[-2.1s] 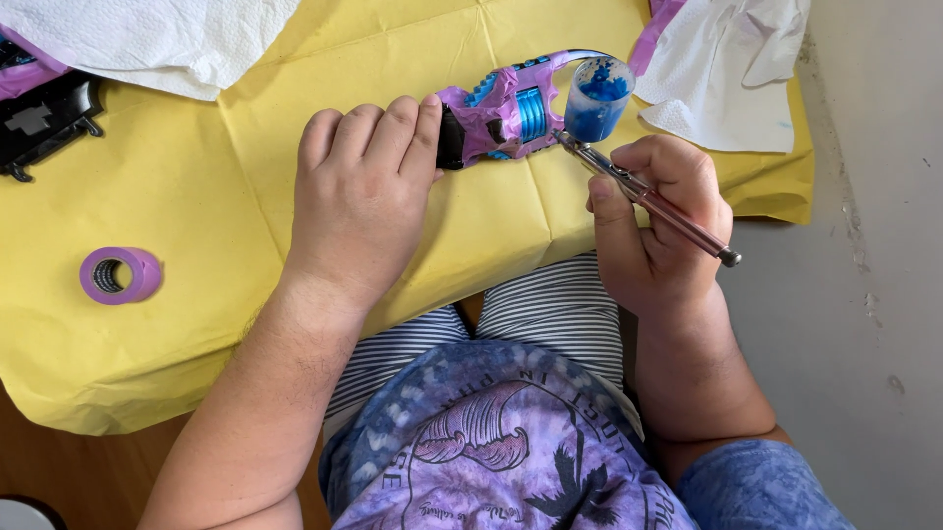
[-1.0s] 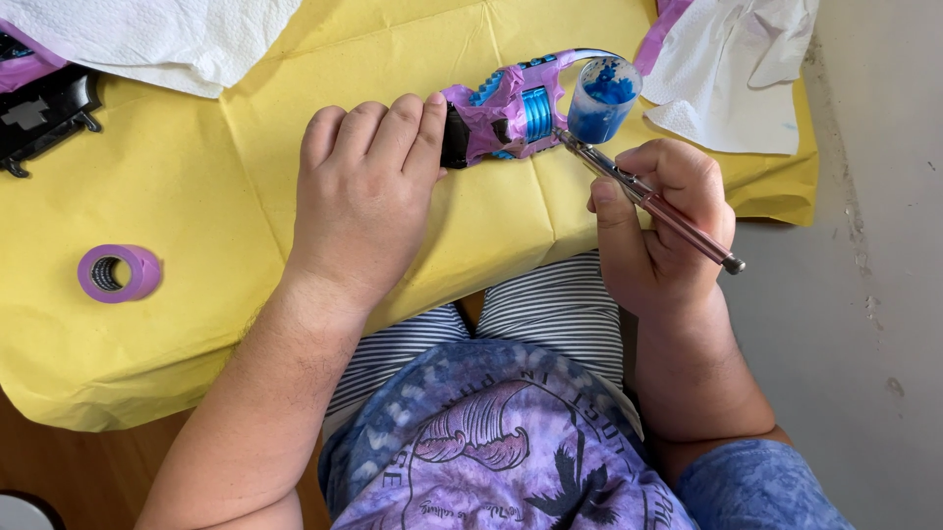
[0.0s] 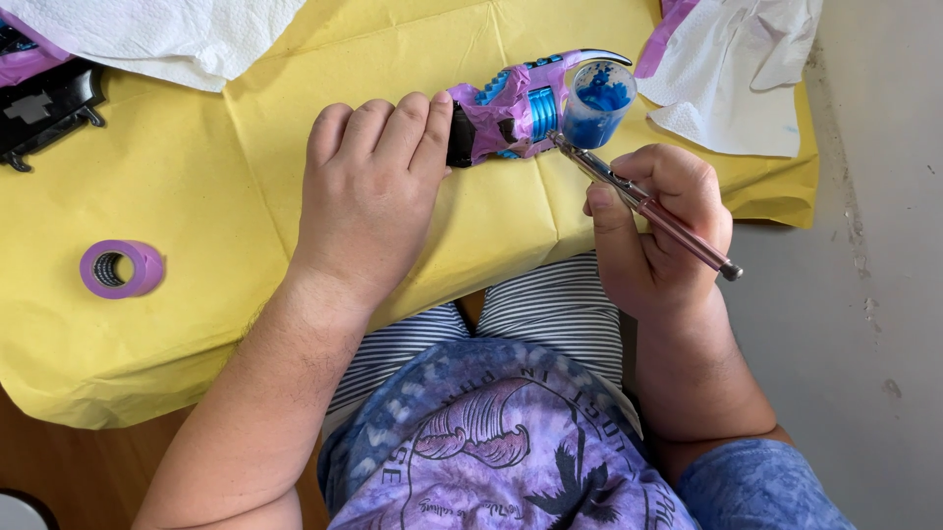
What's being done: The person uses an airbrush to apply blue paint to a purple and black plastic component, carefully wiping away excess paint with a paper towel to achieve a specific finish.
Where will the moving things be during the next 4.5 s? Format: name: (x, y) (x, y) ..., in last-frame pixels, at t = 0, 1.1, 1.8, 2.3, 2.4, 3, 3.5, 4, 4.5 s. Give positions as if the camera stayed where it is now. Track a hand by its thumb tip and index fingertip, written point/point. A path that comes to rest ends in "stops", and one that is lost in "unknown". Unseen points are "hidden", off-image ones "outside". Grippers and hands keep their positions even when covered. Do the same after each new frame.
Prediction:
left hand: (430, 132)/(445, 100) (416, 111)/(441, 92) (411, 126)/(428, 105) (399, 134)/(428, 100) stops
right hand: (602, 187)/(626, 168) (620, 191)/(642, 158) (612, 193)/(629, 162) (604, 174)/(620, 147) (602, 175)/(620, 152) (602, 172)/(622, 157) (602, 173)/(625, 159) (595, 175)/(615, 161) (593, 176)/(613, 162)

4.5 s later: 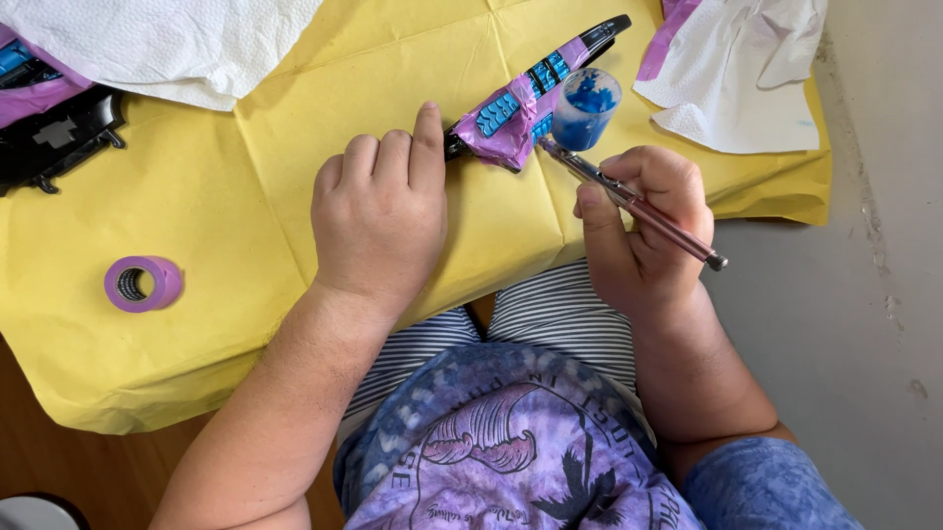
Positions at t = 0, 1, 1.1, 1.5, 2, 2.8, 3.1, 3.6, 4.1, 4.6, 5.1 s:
black pronged plastic part with purple tape: (507, 121) (509, 120) (509, 119) (509, 120) (508, 119) (506, 120) (505, 119) (506, 118) (525, 116) (523, 86) (498, 159)
pink airbrush with blue paint cup: (622, 194) (636, 193) (639, 191) (634, 193) (630, 193) (625, 198) (624, 200) (623, 200) (681, 199) (733, 201) (732, 214)
left hand: (404, 146)/(430, 112) (402, 150)/(429, 109) (403, 146)/(430, 110) (405, 150)/(430, 110) (405, 150)/(429, 110) (408, 147)/(430, 110) (407, 146)/(428, 110) (404, 147)/(429, 109) (467, 182)/(440, 111) (475, 155)/(477, 150) (526, 231)/(511, 204)
right hand: (596, 183)/(616, 169) (608, 181)/(629, 169) (608, 182)/(633, 170) (605, 183)/(630, 168) (601, 187)/(623, 172) (598, 189)/(619, 175) (595, 192)/(618, 177) (592, 192)/(616, 176) (655, 186)/(678, 158) (707, 184)/(734, 154) (695, 202)/(721, 169)

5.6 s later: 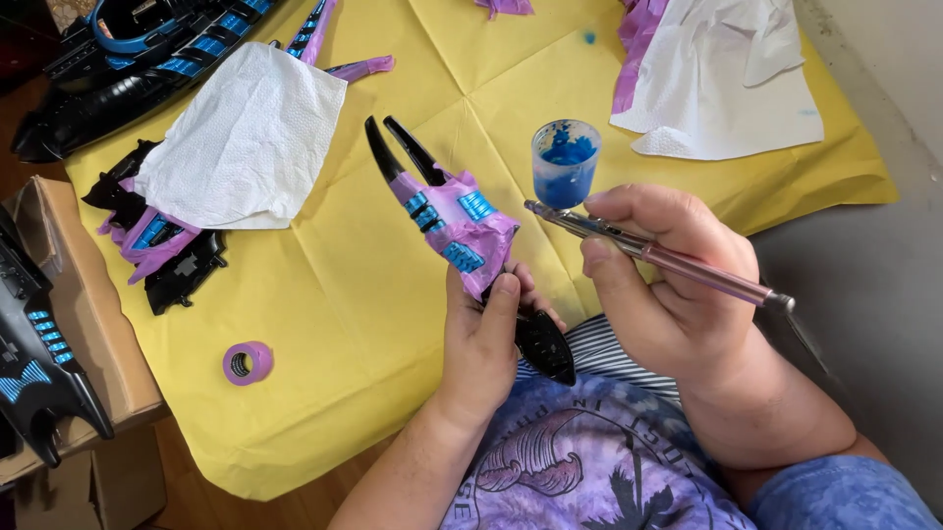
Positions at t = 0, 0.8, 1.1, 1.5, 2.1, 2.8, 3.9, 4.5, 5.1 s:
black pronged plastic part with purple tape: (463, 233) (491, 248) (490, 246) (491, 245) (490, 244) (477, 224) (427, 174) stops
pink airbrush with blue paint cup: (634, 246) (587, 276) (590, 276) (590, 273) (592, 269) (701, 293) (617, 244) stops
left hand: (510, 277)/(504, 270) (543, 296)/(528, 280) (544, 295)/(526, 277) (544, 295)/(528, 276) (544, 292)/(526, 279) (518, 289)/(543, 284) (481, 208)/(481, 182) stops
right hand: (596, 238)/(605, 209) (555, 267)/(562, 238) (559, 268)/(577, 243) (558, 261)/(577, 238) (559, 256)/(579, 237) (658, 286)/(686, 244) (570, 239)/(602, 210) (564, 251)/(607, 222) (568, 249)/(612, 221)

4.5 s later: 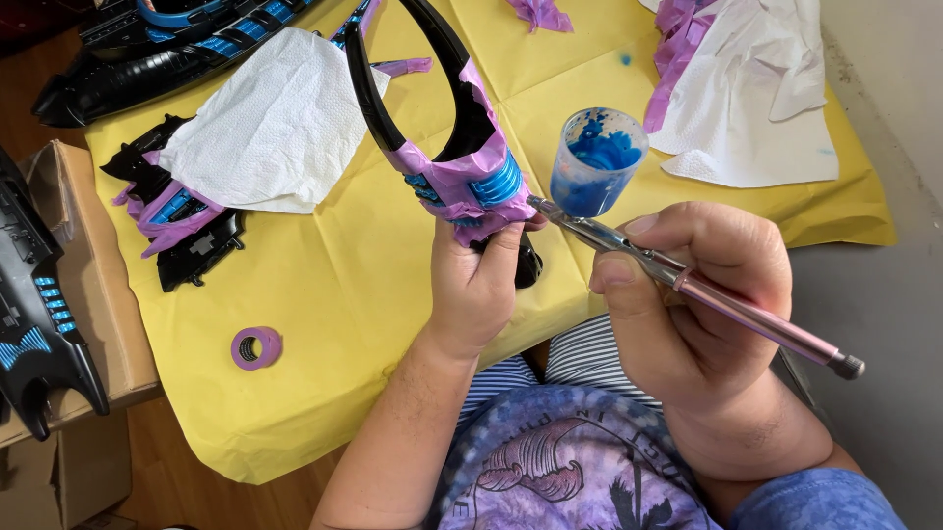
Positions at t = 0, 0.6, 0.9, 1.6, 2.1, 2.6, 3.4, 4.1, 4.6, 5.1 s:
black pronged plastic part with purple tape: (466, 178) (465, 176) (467, 176) (481, 210) stops
pink airbrush with blue paint cup: (660, 266) (663, 265) (644, 279) (701, 326) (681, 336) (669, 348) (690, 331) (684, 342) (692, 340) (700, 329)
left hand: (517, 214)/(518, 198) (518, 215)/(519, 192) (518, 215)/(515, 188) (510, 226)/(528, 200) (510, 226)/(528, 200) (512, 226)/(529, 196) (515, 225)/(536, 210) stops
right hand: (610, 262)/(656, 237) (612, 260)/(660, 236) (598, 275)/(640, 247) (644, 314)/(667, 282) (631, 328)/(672, 303) (616, 337)/(653, 316) (637, 320)/(691, 301) (627, 331)/(671, 314) (633, 326)/(675, 318) (640, 313)/(692, 301)

